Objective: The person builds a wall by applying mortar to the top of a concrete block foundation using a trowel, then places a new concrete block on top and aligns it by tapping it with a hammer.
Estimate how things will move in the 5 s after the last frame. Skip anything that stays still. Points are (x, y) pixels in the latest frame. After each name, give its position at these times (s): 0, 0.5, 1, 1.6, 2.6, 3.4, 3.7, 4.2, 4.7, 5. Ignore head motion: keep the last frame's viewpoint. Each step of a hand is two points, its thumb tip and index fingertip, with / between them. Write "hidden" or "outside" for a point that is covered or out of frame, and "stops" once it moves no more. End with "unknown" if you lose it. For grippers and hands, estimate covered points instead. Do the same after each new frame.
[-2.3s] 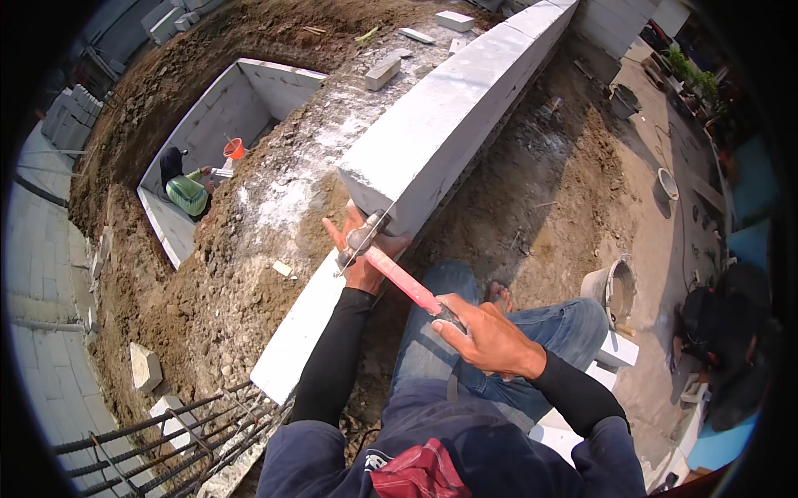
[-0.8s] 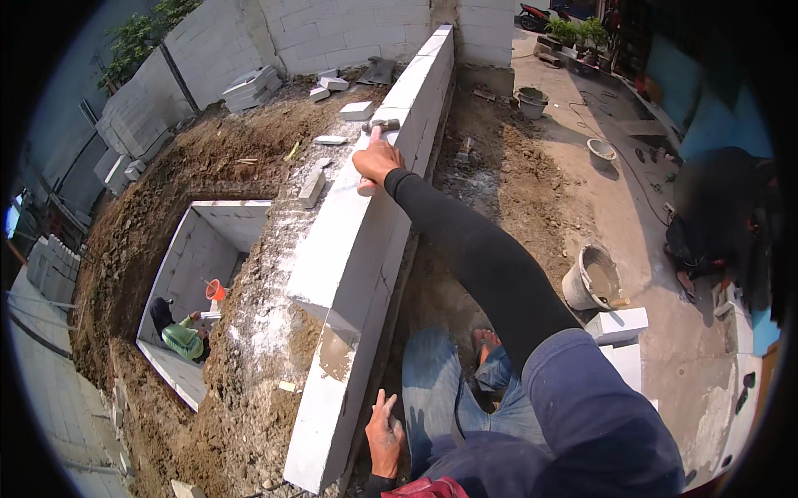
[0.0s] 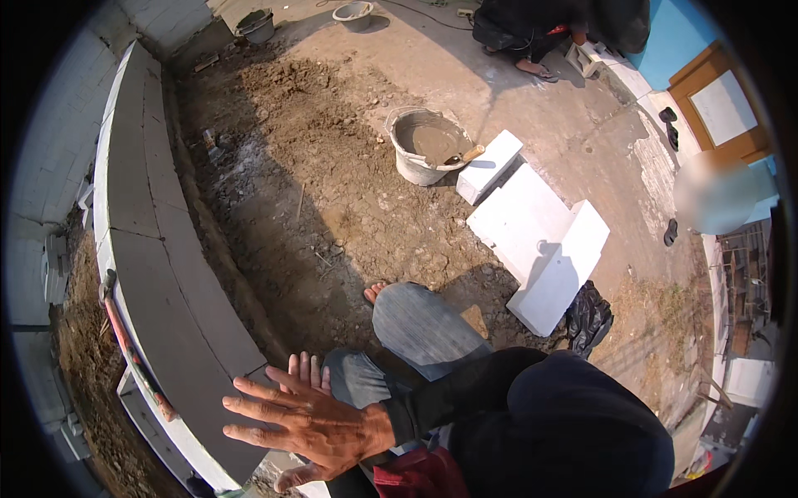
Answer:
left hand: (279, 386)/(300, 352) (176, 485)/(202, 448) unknown
right hand: (282, 474)/(238, 416) (577, 346)/(576, 355) unknown

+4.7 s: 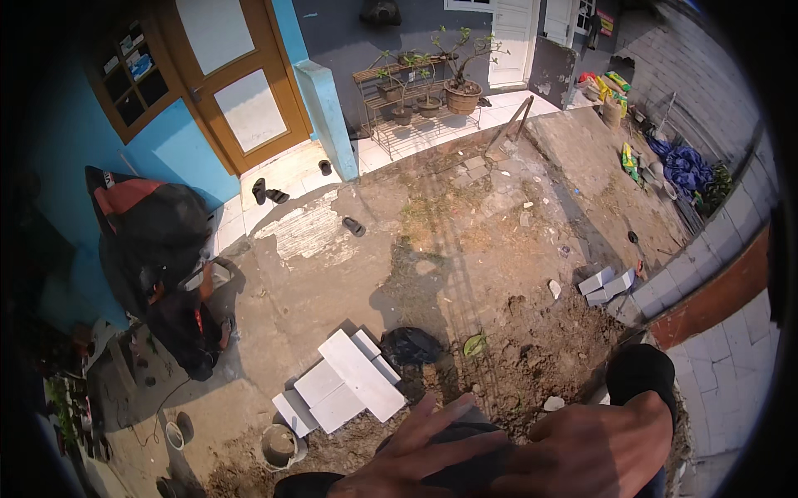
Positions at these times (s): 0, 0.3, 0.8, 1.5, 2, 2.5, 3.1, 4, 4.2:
left hand: outside/(489, 488) outside (509, 464)/(526, 453) (432, 354)/(426, 340) (418, 341)/(417, 345) (518, 178)/(511, 181) (530, 188)/(529, 185) (608, 263)/(611, 274) (568, 249)/(569, 273)
right hand: outside outside (673, 469)/(678, 451) (604, 381)/(596, 384) (566, 452)/(562, 453) (584, 302)/(580, 312) (618, 265)/(612, 275) (467, 190)/(469, 190) (466, 216)/(470, 226)

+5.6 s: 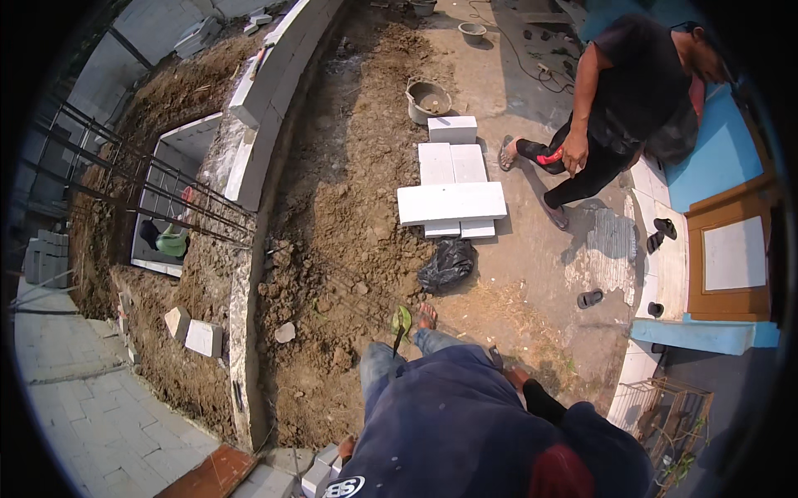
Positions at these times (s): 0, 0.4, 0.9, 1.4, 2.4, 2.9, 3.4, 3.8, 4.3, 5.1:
left hand: (332, 434)/(338, 438) (280, 352)/(288, 357) (252, 260)/(250, 261) (280, 133)/(279, 141) (314, 36)/(315, 40) (324, 41)/(324, 48) (392, 19)/(392, 30) (411, 17)/(409, 25) (427, 17)/(418, 25) (456, 22)/(432, 23)
right hand: (489, 378)/(492, 369) (478, 227)/(483, 226) (406, 222)/(416, 229) (399, 225)/(407, 220) (373, 92)/(372, 105) (418, 63)/(422, 68) (455, 71)/(455, 79) (475, 54)/(475, 62) (482, 32)/(484, 39) (458, 58)/(460, 54)

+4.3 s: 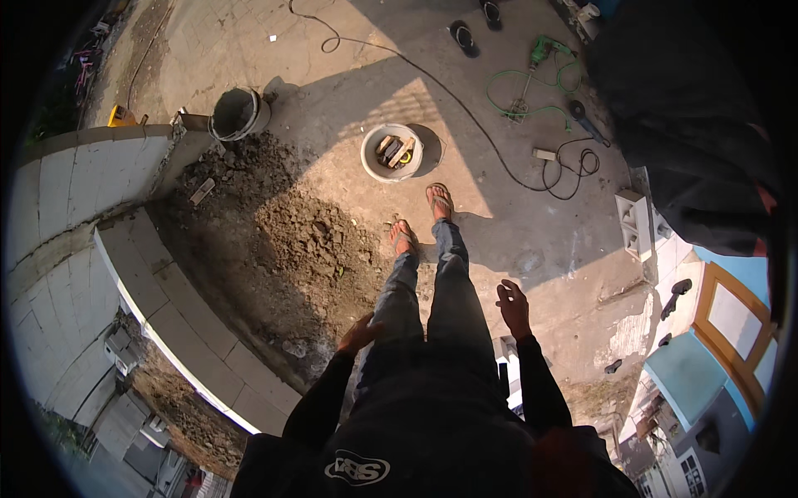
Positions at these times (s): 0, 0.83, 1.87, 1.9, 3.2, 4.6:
yellow and black tape measure: (405, 157) (404, 163) (501, 221) (499, 229) (580, 343) (524, 467)
left hand: (384, 322)/(373, 312) (463, 353)/(420, 359) (462, 284)/(448, 275) (461, 277)/(448, 269) (570, 336)/(573, 328) (519, 460)/(522, 456)
right hand: (499, 286)/(503, 281) (411, 166)/(406, 151) (491, 224)/(500, 219) (494, 234)/(498, 226) (369, 402)/(362, 387) (413, 446)/(400, 424)

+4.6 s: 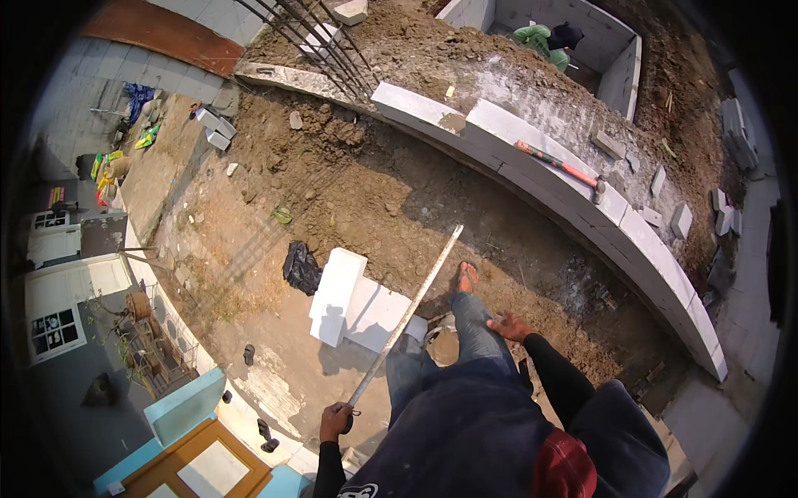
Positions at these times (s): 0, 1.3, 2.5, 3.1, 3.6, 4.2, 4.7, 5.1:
yellow and black tape measure: (344, 420) (242, 167) (302, 93) (296, 87) (305, 87) stops
left hand: (350, 405)/(352, 408) (249, 162)/(251, 163) (314, 92)/(308, 94) (308, 86)/(307, 88) (316, 86)/(314, 87) stops
right hand: (486, 326)/(502, 312) (417, 198)/(422, 209) (382, 111)/(388, 118) (404, 111)/(397, 116) (406, 108)/(401, 111) (291, 182)/(303, 190) (281, 188)/(295, 193) (282, 188)/(295, 194)

